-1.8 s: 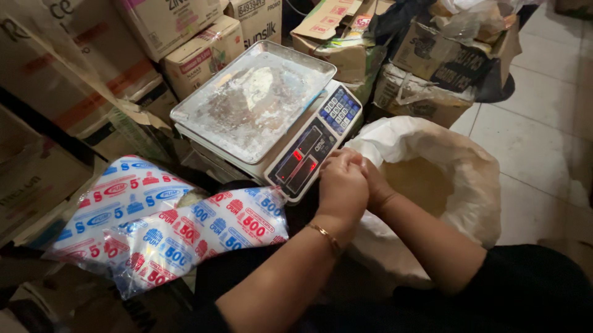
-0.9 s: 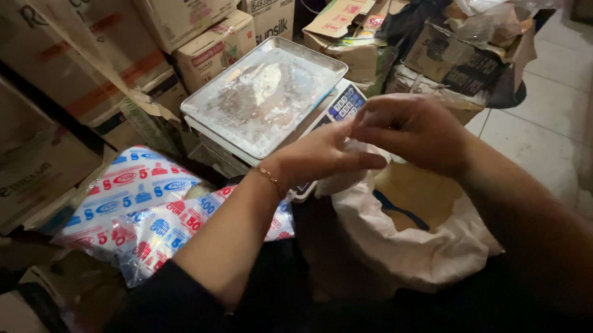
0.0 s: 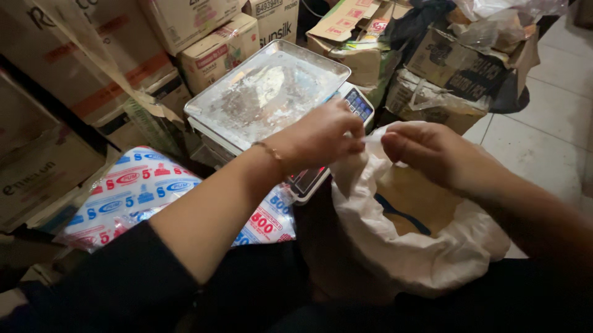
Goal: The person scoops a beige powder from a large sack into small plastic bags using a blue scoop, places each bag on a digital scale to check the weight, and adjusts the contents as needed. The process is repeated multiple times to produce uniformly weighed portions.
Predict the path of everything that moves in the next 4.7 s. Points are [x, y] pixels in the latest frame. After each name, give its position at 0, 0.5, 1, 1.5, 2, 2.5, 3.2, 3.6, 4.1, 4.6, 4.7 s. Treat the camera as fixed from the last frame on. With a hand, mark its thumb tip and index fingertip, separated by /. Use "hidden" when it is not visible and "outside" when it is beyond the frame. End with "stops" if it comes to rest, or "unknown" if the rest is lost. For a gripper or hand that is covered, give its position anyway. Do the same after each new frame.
small clear plastic bag of beige powder: [348, 170] [438, 102] [301, 122] [259, 111] [258, 116] [257, 117] [253, 113] [251, 113] [257, 118] [258, 112] [259, 111]
left hand: [361, 148]/[356, 140] [376, 73]/[382, 71] [297, 73]/[295, 72] [245, 80]/[249, 77] [249, 77]/[248, 75] [255, 78]/[247, 70] [251, 80]/[252, 71] [248, 78]/[251, 72] [259, 83]/[264, 86] [258, 85]/[259, 83] [259, 85]/[255, 81]
right hand: [393, 145]/[387, 157] [394, 110]/[391, 101] [300, 74]/[302, 73] [254, 73]/[252, 73] [248, 82]/[259, 68] [255, 84]/[258, 77] [258, 88]/[261, 78] [258, 86]/[256, 77] [264, 79]/[269, 74] [253, 68]/[255, 82] [255, 69]/[255, 80]

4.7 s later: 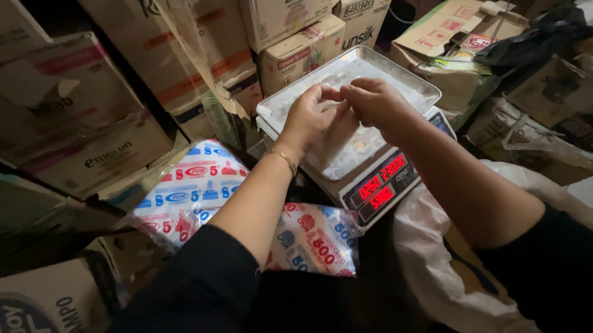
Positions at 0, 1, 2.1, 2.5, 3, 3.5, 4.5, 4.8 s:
small clear plastic bag of beige powder: [337, 134] [338, 138] [339, 116] [342, 119] [364, 132] [434, 164] outside outside
left hand: [344, 106]/[339, 100] [349, 105]/[336, 104] [357, 134]/[331, 99] [359, 137]/[329, 104] [374, 126]/[360, 118] [409, 137]/[408, 137] [527, 256]/[517, 228] [513, 255]/[504, 231]
right hand: [345, 89]/[341, 101] [351, 92]/[350, 101] [356, 62]/[361, 76] [357, 62]/[363, 79] [372, 94]/[356, 111] [438, 166]/[422, 140] outside outside

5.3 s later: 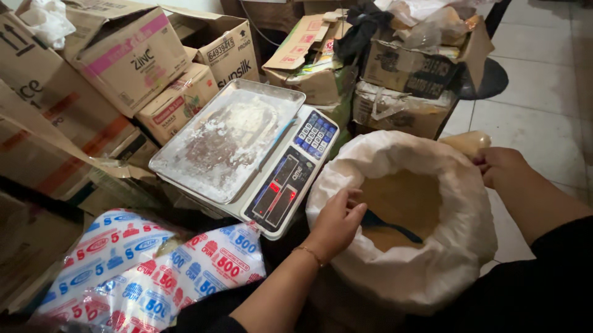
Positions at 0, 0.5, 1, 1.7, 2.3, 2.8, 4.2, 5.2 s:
left hand: [364, 206]/[358, 194] [337, 196]/[335, 182] [205, 221]/[204, 211] [193, 248]/[195, 239] [222, 231]/[223, 231] [219, 230]/[221, 236] [316, 231]/[322, 207] [307, 185]/[301, 167]
right hand: [473, 150]/[471, 152] [426, 151]/[424, 143] [252, 252]/[247, 244] [261, 248]/[254, 236] [256, 252]/[247, 242] [237, 262]/[239, 253] [312, 144]/[319, 139] [291, 222]/[299, 193]

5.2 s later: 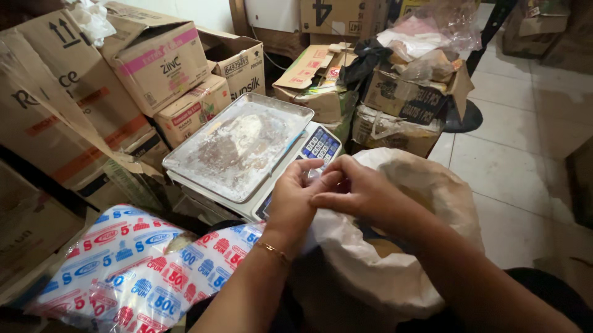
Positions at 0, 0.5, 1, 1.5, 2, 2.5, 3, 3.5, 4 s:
small clear plastic bag: [315, 181] [330, 184] [329, 181] [327, 186] [342, 196] [336, 183] [328, 196] [326, 204] [320, 207]
left hand: [331, 176]/[323, 163] [336, 194]/[323, 170] [331, 181]/[314, 167] [329, 187]/[319, 178] [338, 201]/[344, 181] [321, 190]/[335, 186] [321, 184]/[329, 182] [315, 190]/[326, 189] [309, 196]/[320, 191]
right hand: [319, 203]/[324, 182] [355, 179]/[349, 174] [348, 184]/[338, 172] [341, 201]/[337, 194] [348, 192]/[337, 183] [341, 193]/[344, 187] [327, 207]/[325, 208] [371, 171]/[366, 172] [384, 223]/[389, 221]

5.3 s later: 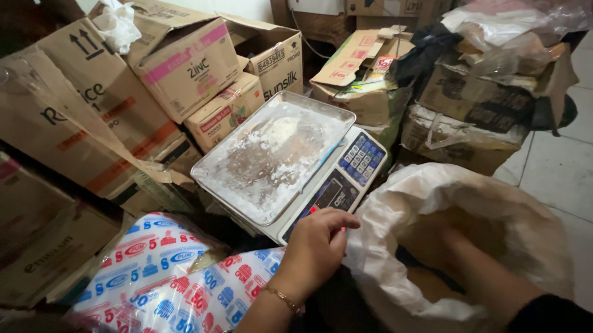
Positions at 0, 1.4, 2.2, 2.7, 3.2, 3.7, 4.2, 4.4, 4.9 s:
small clear plastic bag: [353, 242] [346, 230] [386, 221] [439, 243] [442, 255] [443, 262] [438, 256] [426, 254] [430, 259]
clear plastic cup: hidden [421, 250] [448, 250] [558, 226] [552, 242] [536, 235] [531, 215] [527, 221] hidden
left hand: [342, 230]/[355, 223] [335, 218]/[347, 210] [378, 208]/[388, 195] [443, 219]/[448, 211] [445, 238]/[439, 220] [458, 235]/[454, 231] [444, 226]/[447, 222] [426, 228]/[432, 217] [439, 220]/[444, 210]
right hand: [435, 240]/[438, 233] [418, 255]/[417, 248] [487, 277]/[483, 244] outside [584, 269]/outside [551, 251]/[562, 190] [572, 242]/[572, 178] [547, 243]/[563, 189] [441, 260]/[447, 253]

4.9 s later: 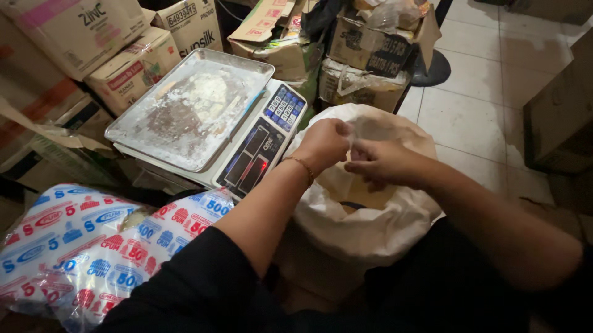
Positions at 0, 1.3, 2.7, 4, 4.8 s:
small clear plastic bag: [341, 172] [373, 202] [344, 143] [181, 118] [186, 121]
left hand: [346, 140]/[350, 133] [372, 166]/[383, 172] [341, 180]/[352, 138] [170, 130]/[167, 108] [311, 189]/[309, 170]
right hand: [347, 167]/[353, 164] [361, 142]/[362, 151] [346, 111]/[345, 106] [209, 94]/[210, 107] [345, 168]/[348, 174]

